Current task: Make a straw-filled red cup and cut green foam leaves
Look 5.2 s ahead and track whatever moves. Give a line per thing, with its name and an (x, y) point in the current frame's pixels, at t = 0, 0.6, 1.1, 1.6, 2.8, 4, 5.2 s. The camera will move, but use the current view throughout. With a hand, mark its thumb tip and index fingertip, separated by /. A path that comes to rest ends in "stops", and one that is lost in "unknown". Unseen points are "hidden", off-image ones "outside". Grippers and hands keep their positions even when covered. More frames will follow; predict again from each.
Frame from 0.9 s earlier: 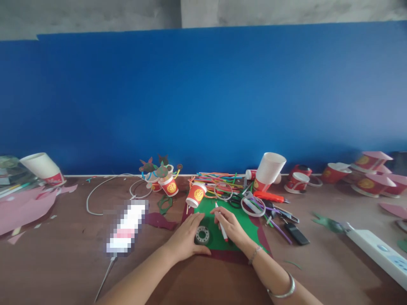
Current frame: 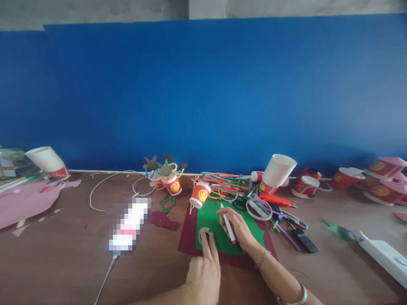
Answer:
white marker with red end: (228, 225) (228, 226) (228, 226) (228, 227) (228, 226) (229, 224) (190, 218)
left hand: (203, 262)/(210, 237) (202, 261)/(208, 242) (199, 249)/(208, 236) (207, 246)/(204, 236) (214, 267)/(213, 237) (207, 257)/(212, 233) (214, 259)/(216, 239)
right hand: (225, 213)/(218, 214) (224, 213)/(218, 215) (222, 214)/(218, 216) (222, 215)/(217, 216) (222, 214)/(218, 216) (228, 219)/(221, 212) (186, 225)/(194, 229)

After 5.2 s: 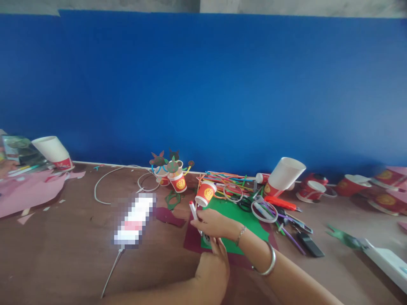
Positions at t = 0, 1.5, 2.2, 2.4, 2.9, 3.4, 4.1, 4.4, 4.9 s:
white marker with red end: (195, 216) (203, 211) (223, 216) (226, 220) (234, 237) (232, 256) (200, 271) (195, 264) (194, 262)
small tape roll: (208, 238) (209, 236) (209, 235) (209, 234) (212, 239) (216, 245) (213, 240) stops
left hand: (218, 257)/(220, 238) (214, 255)/(217, 235) (210, 252)/(216, 233) (210, 251)/(216, 231) (208, 238)/(209, 244) (209, 236)/(208, 243) (213, 234)/(212, 236) stops
right hand: (192, 222)/(199, 227) (200, 212)/(204, 218) (217, 216)/(216, 224) (220, 219)/(218, 227) (226, 234)/(223, 240) (227, 249)/(223, 253) (203, 282)/(197, 266) (199, 268)/(194, 254) (203, 262)/(195, 248)

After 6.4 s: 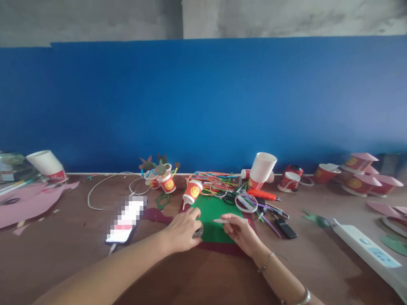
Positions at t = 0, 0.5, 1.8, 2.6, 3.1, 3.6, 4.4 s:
white marker with red end: (228, 221) (232, 219) (230, 220) (229, 221) (225, 229) (225, 228) (221, 231)
small tape roll: (197, 230) (210, 232) stops
left hand: (202, 240)/(200, 232) (209, 239)/(211, 212) (213, 247)/(210, 216) (211, 243)/(210, 230) stops
right hand: (228, 218)/(223, 219) (232, 216)/(227, 216) (228, 217)/(225, 218) (226, 220)/(226, 222) (220, 228)/(219, 233) (221, 227)/(221, 233) (217, 230)/(216, 236)

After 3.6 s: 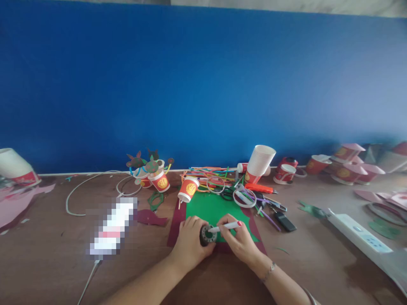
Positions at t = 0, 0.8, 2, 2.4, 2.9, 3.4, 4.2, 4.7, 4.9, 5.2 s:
white marker with red end: (225, 227) (221, 230) (206, 224) (214, 239) (220, 230) (226, 211) (229, 211) (230, 211) (232, 213) (235, 222)
small tape roll: (209, 234) (209, 234) (204, 234) (206, 234) (208, 234) (209, 234) (219, 234) stops
left hand: (212, 243)/(209, 230) (212, 243)/(208, 229) (212, 246)/(207, 223) (211, 243)/(208, 230) (215, 248)/(208, 229) (213, 249)/(209, 229) (223, 246)/(221, 228) (223, 248)/(220, 229) stops
right hand: (221, 226)/(221, 232) (216, 230)/(216, 236) (206, 226)/(209, 232) (212, 237)/(212, 244) (214, 229)/(213, 235) (224, 206)/(223, 214) (229, 205)/(227, 211) (228, 205)/(227, 212) (229, 206)/(229, 214) (229, 221)/(229, 228)

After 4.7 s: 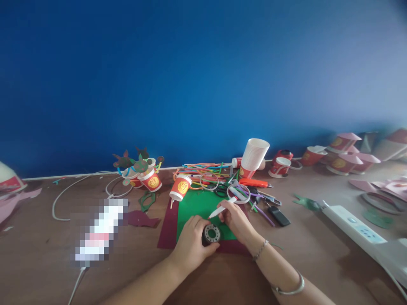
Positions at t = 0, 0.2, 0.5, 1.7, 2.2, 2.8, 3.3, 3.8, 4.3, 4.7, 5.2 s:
white marker with red end: (223, 208) (224, 210) (227, 220) (224, 225) (212, 214) (214, 239) (225, 228) (229, 210) (234, 210) (237, 216) (233, 213)
small tape roll: (212, 234) (212, 234) (213, 234) (212, 234) (211, 233) (207, 233) (210, 234) (212, 234) (205, 222) (190, 208) (186, 202)
left hand: (216, 246)/(212, 227) (216, 245)/(212, 227) (216, 245)/(212, 229) (216, 245)/(213, 228) (217, 248)/(210, 226) (215, 243)/(211, 227) (219, 250)/(212, 226) (216, 248)/(212, 227) (209, 225)/(205, 218) (187, 205)/(191, 200) (183, 200)/(187, 196)
right hand: (221, 202)/(219, 209) (221, 203)/(221, 211) (221, 219)/(221, 226) (218, 224)/(218, 233) (213, 221)/(220, 229) (215, 238)/(213, 243) (217, 228)/(215, 234) (228, 206)/(223, 209) (232, 205)/(228, 209) (229, 208)/(222, 211) (221, 207)/(223, 216)

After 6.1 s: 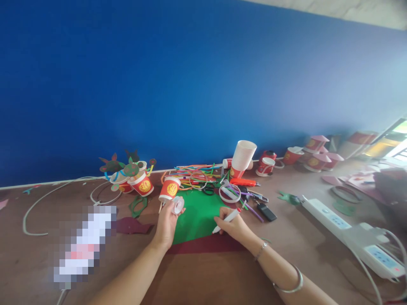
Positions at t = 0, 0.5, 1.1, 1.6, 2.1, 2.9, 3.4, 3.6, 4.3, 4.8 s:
right hand: (214, 220)/(223, 223) (214, 220)/(222, 224) (213, 220)/(221, 224) (213, 216)/(221, 220) (212, 215)/(220, 220) (217, 219)/(223, 222) (221, 215)/(229, 219) (220, 218)/(228, 221) (218, 218)/(226, 221) (217, 213)/(224, 218)

